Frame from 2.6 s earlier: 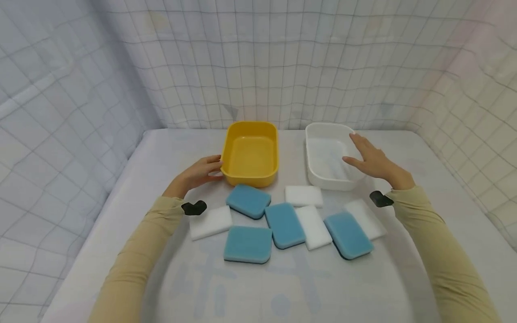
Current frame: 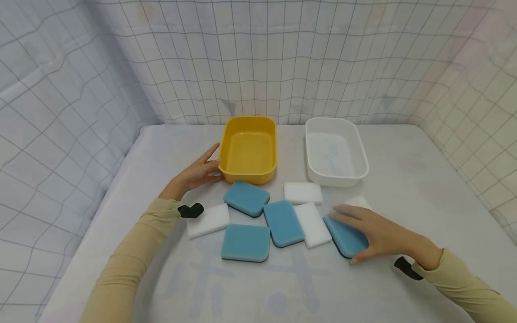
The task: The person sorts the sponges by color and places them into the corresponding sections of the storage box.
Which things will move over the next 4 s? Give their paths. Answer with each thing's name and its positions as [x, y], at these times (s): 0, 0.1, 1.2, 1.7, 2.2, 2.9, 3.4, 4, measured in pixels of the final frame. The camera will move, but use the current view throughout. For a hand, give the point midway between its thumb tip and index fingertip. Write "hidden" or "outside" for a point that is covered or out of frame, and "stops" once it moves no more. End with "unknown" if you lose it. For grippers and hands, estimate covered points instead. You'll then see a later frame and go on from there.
blue sponge: [347, 234] [347, 234] [350, 228] [340, 217] [325, 199] [295, 172] [278, 159] [261, 150]
right hand: [332, 238] [332, 239] [337, 231] [328, 219] [312, 201] [284, 173] [265, 161] [248, 151]

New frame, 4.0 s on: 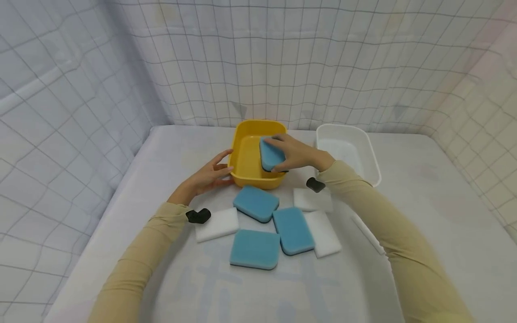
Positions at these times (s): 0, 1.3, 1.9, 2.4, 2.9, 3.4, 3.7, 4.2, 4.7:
right hand: [260, 155] [265, 156] [272, 169] [281, 183] [284, 202] [285, 225] [285, 234] stops

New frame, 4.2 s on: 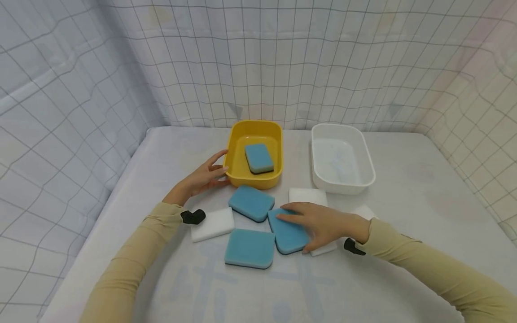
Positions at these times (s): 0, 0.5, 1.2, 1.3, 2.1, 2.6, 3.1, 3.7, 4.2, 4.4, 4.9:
blue sponge: [288, 231] [289, 231] [290, 229] [289, 229] [283, 205] [275, 185] [269, 175] [262, 163] [259, 156] [257, 156] [251, 156]
right hand: [281, 234] [280, 234] [281, 230] [281, 230] [277, 207] [269, 190] [263, 179] [256, 167] [253, 161] [250, 160] [243, 159]

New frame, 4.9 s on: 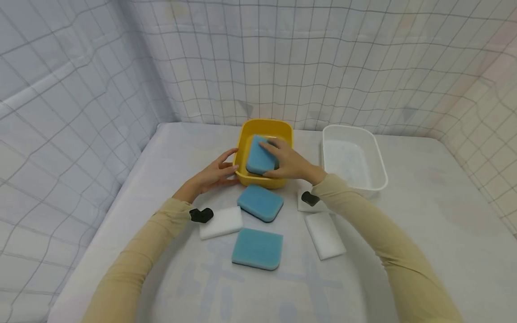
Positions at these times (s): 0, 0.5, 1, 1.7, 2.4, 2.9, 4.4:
right hand: [254, 158] [250, 160] [249, 162] [252, 160] [252, 168] [254, 179] [261, 224]

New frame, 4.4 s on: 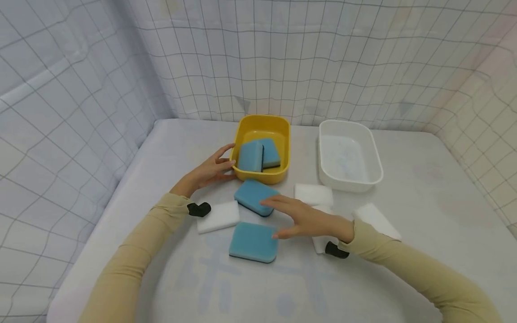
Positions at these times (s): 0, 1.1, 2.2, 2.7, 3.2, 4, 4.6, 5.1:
blue sponge: [254, 242] [254, 242] [254, 241] [258, 234] [262, 215] [273, 183] [285, 150] [283, 137]
right hand: [258, 220] [255, 251] [251, 251] [255, 241] [259, 224] [269, 190] [280, 157] [275, 142]

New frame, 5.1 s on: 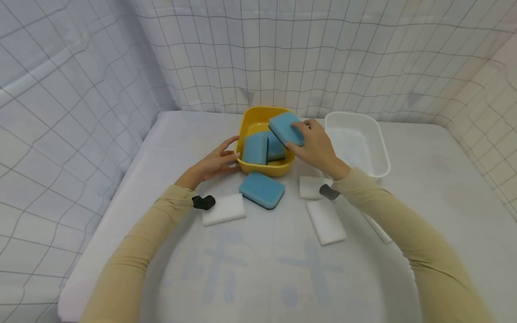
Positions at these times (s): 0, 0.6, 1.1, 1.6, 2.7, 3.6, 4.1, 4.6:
blue sponge: [288, 130] [284, 123] [280, 124] [278, 125] [274, 131] [280, 132] stops
right hand: [281, 135] [276, 127] [272, 128] [269, 128] [270, 129] [278, 133] [276, 142] [275, 151]

